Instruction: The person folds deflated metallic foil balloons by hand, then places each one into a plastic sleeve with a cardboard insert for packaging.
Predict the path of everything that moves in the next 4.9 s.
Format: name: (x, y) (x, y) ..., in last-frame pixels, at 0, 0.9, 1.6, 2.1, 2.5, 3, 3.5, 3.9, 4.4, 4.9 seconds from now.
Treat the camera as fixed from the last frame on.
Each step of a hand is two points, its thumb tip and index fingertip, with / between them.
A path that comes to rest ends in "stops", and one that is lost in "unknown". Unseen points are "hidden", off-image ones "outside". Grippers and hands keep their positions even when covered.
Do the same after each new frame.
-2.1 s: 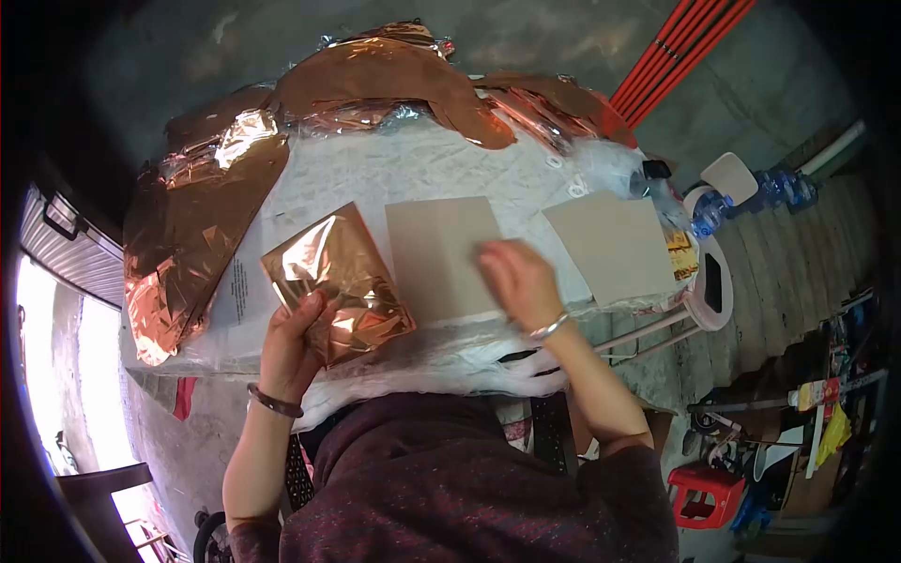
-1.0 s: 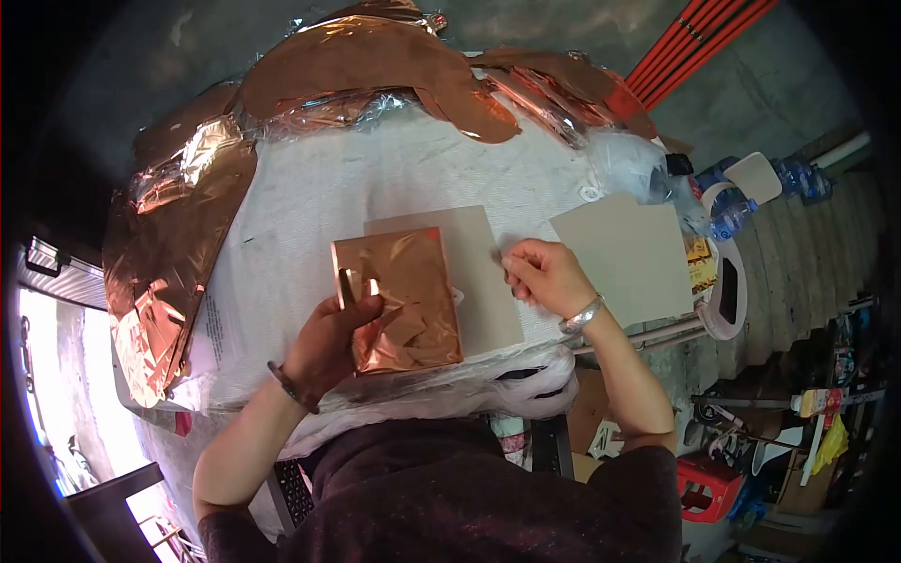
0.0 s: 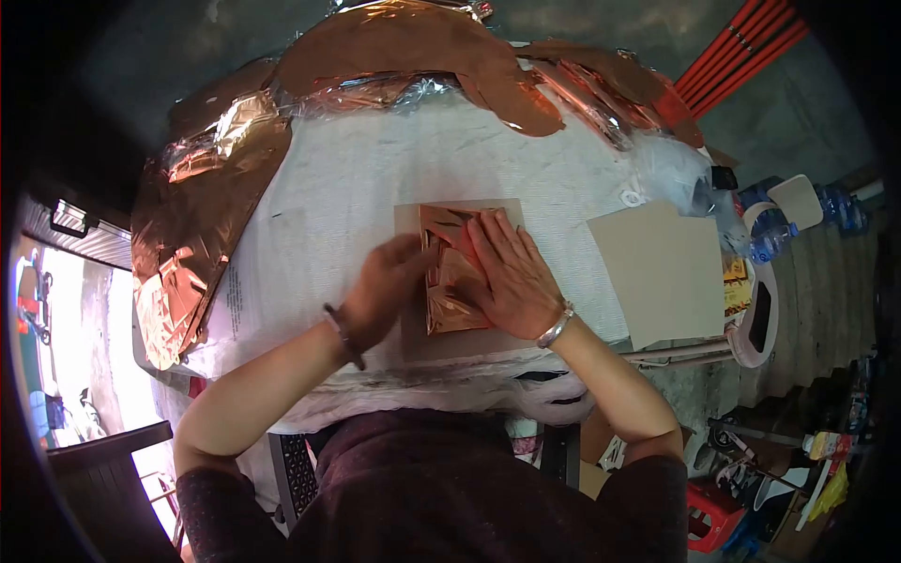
left hand: (425, 253)/(433, 247) (459, 314)/(436, 222) (458, 315)/(433, 222) (457, 319)/(430, 221) (504, 322)/(471, 230) (496, 311)/(476, 237) (495, 265)/(500, 226) (502, 275)/(500, 222) stops
right hand: (464, 283)/(478, 219) (444, 276)/(448, 217) (522, 244)/(538, 209) (475, 250)/(492, 202) (485, 248)/(491, 201) (531, 276)/(532, 238) (511, 300)/(509, 264) (518, 342)/(507, 326) (493, 360)/(493, 329) (487, 366)/(493, 334)

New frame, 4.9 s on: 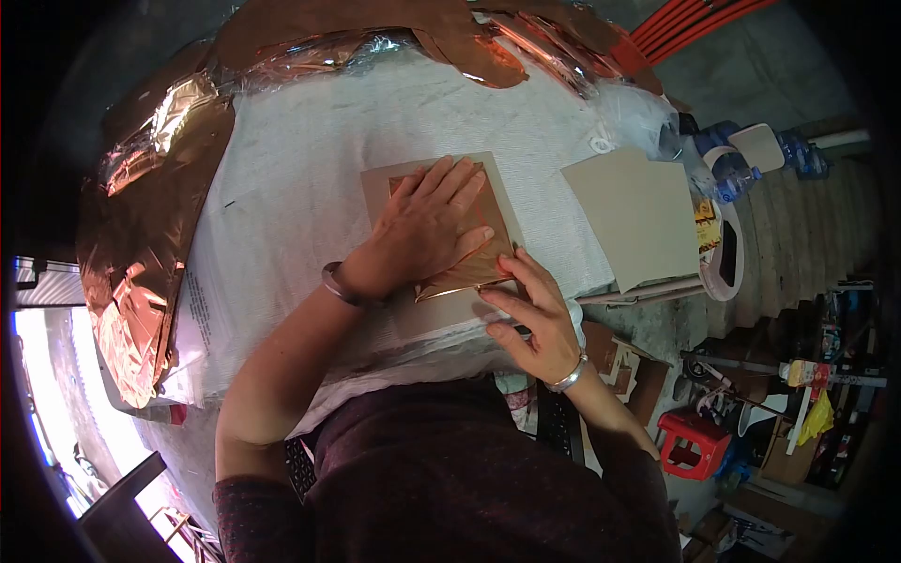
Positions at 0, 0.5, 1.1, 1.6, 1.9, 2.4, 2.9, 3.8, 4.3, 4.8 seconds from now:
left hand: (485, 232)/(478, 176) (486, 233)/(478, 176) (491, 260)/(479, 175) (491, 263)/(478, 176) (490, 264)/(480, 176) (489, 264)/(480, 176) (489, 251)/(480, 178) (484, 235)/(478, 175) (482, 236)/(480, 174) (487, 252)/(474, 178)
right hand: (487, 329)/(487, 294) (478, 328)/(484, 285) (467, 314)/(482, 281) (479, 321)/(483, 284) (468, 318)/(482, 279) (465, 327)/(474, 283) (484, 329)/(493, 277) (503, 324)/(513, 270) (497, 258)/(499, 207) (486, 226)/(482, 181)

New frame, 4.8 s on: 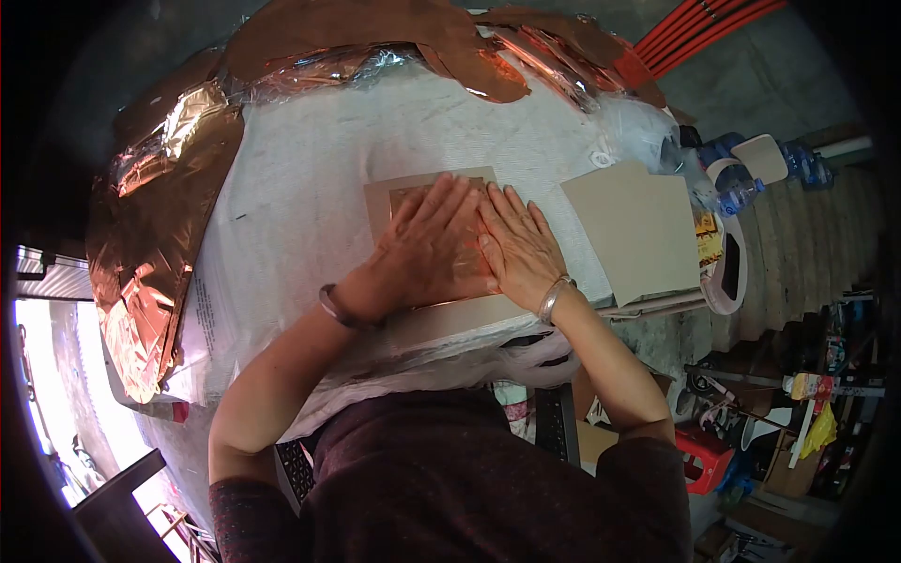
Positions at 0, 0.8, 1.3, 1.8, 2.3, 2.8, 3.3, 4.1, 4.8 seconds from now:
folded copper foil balloon: (446, 245) (439, 243) (448, 241) (447, 240) (488, 223) (526, 310) (509, 359) (489, 342) (496, 346)
grey cardboard insert: (443, 258) (443, 258) (448, 256) (449, 249) (477, 241) (510, 328) (500, 384) (482, 360) (486, 363)
clear plastic sleeve with warning text: (246, 294) (246, 294) (246, 294) (246, 294) (246, 294) (320, 298) (334, 313) (353, 331) (349, 318)
left hand: (484, 265)/(473, 192) (444, 288)/(416, 205) unknown
right hand: (485, 239)/(482, 195) (485, 237)/(483, 193) (532, 220)/(526, 215) (479, 228)/(476, 233) (509, 225)/(505, 222) (549, 312)/(539, 298) (538, 353)/(525, 347) (516, 339)/(509, 335) (520, 349)/(514, 344)

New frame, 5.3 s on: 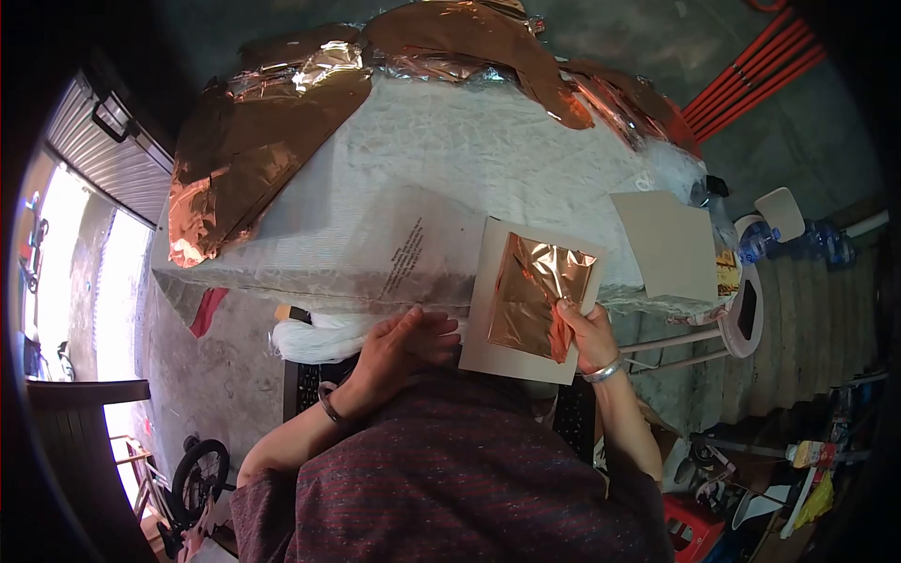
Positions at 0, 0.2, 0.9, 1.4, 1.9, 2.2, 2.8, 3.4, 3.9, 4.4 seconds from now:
folded copper foil balloon: (541, 297) (539, 295) (515, 279) (513, 273) (518, 235) (510, 214) (506, 209) (503, 211) (496, 220) (478, 234)
grey cardboard insert: (531, 301) (531, 297) (510, 281) (509, 277) (511, 238) (504, 220) (500, 215) (500, 216) (491, 224) (475, 242)
clear plastic sleeve with warning text: (420, 260) (420, 256) (426, 259) (427, 270) (413, 249) (414, 234) (425, 227) (439, 232) (421, 244) (408, 243)
left hand: (415, 309)/(441, 315) (417, 312)/(441, 321) (409, 309)/(428, 307) (416, 231)/(422, 200) (437, 185)/(460, 180) (431, 173)/(443, 171) (436, 207)/(464, 197) (466, 251)/(481, 244) (456, 244)/(438, 164) (461, 257)/(446, 168)
right hand: (562, 301)/(556, 299) (561, 298)/(557, 309) (535, 294)/(530, 306) (537, 278)/(533, 287) (539, 223)/(534, 232) (531, 202)/(526, 209) (522, 193)/(521, 206) (522, 196)/(523, 208) (510, 205)/(518, 223) (497, 224)/(499, 237)

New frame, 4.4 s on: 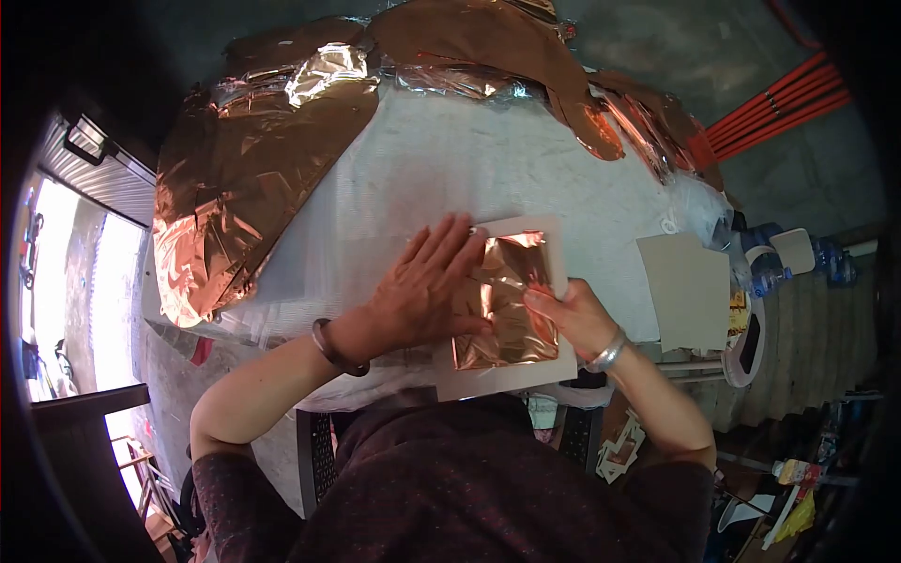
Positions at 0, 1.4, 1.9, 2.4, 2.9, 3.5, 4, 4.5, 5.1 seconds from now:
folded copper foil balloon: (504, 300) (495, 355) (490, 327) (481, 321) (483, 317) (473, 326) (472, 351) (477, 347) (476, 330)
grey cardboard insert: (500, 308) (482, 359) (478, 329) (469, 324) (471, 320) (462, 324) (464, 351) (467, 350) (460, 336)
clear plastic sleeve with warning text: (429, 317) (465, 324) (458, 304) (454, 301) (456, 294) (450, 300) (458, 325) (462, 322) (458, 307)
left hand: (486, 330)/(472, 226) (497, 353)/(516, 278) (444, 449)/(444, 428) (463, 398)/(465, 379) (457, 387)/(461, 372) (439, 386)/(446, 375) (433, 411)/(435, 404) (388, 384)/(424, 374) (485, 431)/(500, 411)
right hand: (526, 292)/(525, 303) (523, 382)/(512, 377) (514, 365)/(507, 363) (494, 367)/(486, 370) (490, 365)/(481, 365) (478, 378)/(469, 381) (528, 375)/(526, 369) (535, 372)/(531, 372) (533, 366)/(529, 371)

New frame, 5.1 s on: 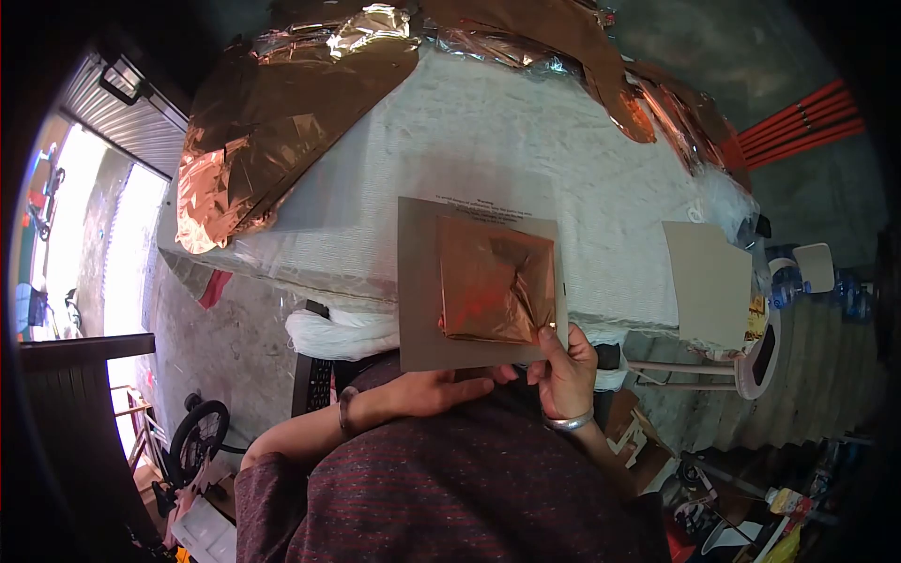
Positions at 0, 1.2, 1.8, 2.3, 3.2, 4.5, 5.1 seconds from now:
folded copper foil balloon: (494, 281) (476, 304) (479, 314) (480, 322) (489, 277) stops
grey cardboard insert: (477, 286) (468, 304) (472, 310) (472, 306) (478, 261) stops
clear plastic sleeve with warning text: (479, 256) (469, 275) (476, 280) (473, 291) (478, 259) stops
left hand: (491, 389)/(510, 370) (443, 398)/(456, 352) (420, 376)/(419, 353) (401, 365)/(404, 370) (420, 343)/(423, 321) (421, 334)/(421, 333) (361, 259)/(365, 257)
right hand: (549, 326)/(545, 331) (510, 372)/(504, 357) (542, 330)/(531, 360) (525, 360)/(520, 345) (549, 329)/(541, 316) (535, 332)/(532, 319) (535, 329)/(532, 323)

